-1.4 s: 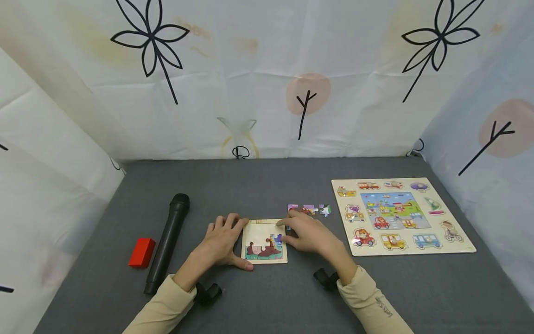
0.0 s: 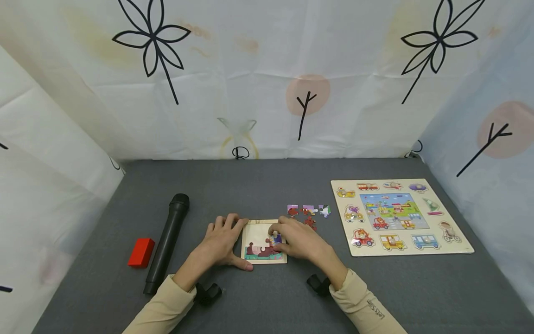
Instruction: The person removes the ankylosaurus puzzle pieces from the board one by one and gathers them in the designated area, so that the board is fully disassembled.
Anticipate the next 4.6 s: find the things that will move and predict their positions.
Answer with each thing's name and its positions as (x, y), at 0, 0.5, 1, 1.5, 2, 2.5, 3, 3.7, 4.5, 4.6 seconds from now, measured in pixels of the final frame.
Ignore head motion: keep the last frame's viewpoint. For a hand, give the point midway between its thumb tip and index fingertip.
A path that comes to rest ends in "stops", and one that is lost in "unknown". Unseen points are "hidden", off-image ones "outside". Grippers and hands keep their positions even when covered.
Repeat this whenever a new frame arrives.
purple and blue jigsaw piece: (276, 238) (276, 239) (283, 236) (302, 229) (326, 225) stops
right hand: (270, 245) (271, 244) (276, 240) (298, 232) (321, 227) (323, 228) (322, 227) (295, 232) (254, 252) (252, 253)

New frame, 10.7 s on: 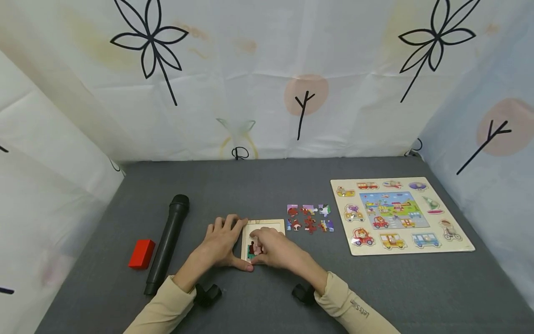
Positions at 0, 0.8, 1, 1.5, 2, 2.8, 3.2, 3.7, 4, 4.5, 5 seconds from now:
green and maroon corner jigsaw piece: (251, 251) (248, 252) (248, 252) (250, 253) (249, 253) (284, 235) (293, 240) stops
right hand: (249, 254) (247, 258) (244, 255) (244, 259) (245, 256) (282, 238) (290, 244) (290, 244) (283, 244) (258, 257) (255, 263)

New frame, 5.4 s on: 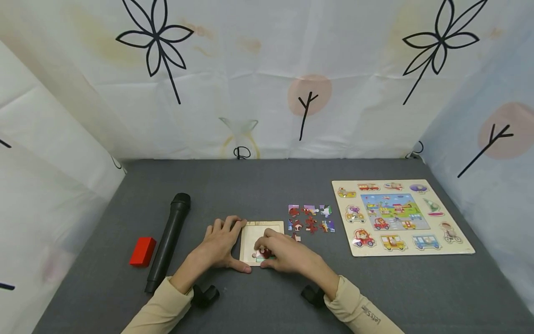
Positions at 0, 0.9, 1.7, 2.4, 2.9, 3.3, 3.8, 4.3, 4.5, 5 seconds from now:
mostly maroon edge jigsaw piece: (262, 254) (263, 254) (265, 253) (299, 242) (313, 240) stops
right hand: (257, 262) (257, 262) (258, 258) (290, 246) (306, 244) (306, 244) (303, 244) (286, 249) (278, 253) (269, 262)

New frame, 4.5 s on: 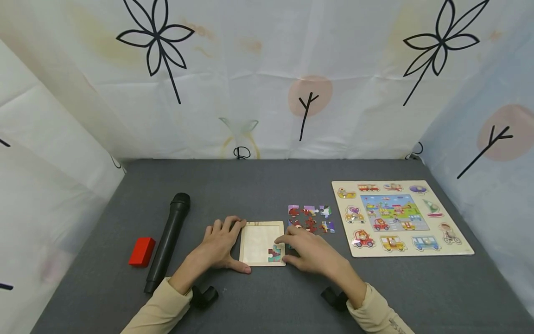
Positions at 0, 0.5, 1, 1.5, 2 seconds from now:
right hand: (278, 253) (269, 262) (270, 262) (270, 259) (280, 254)

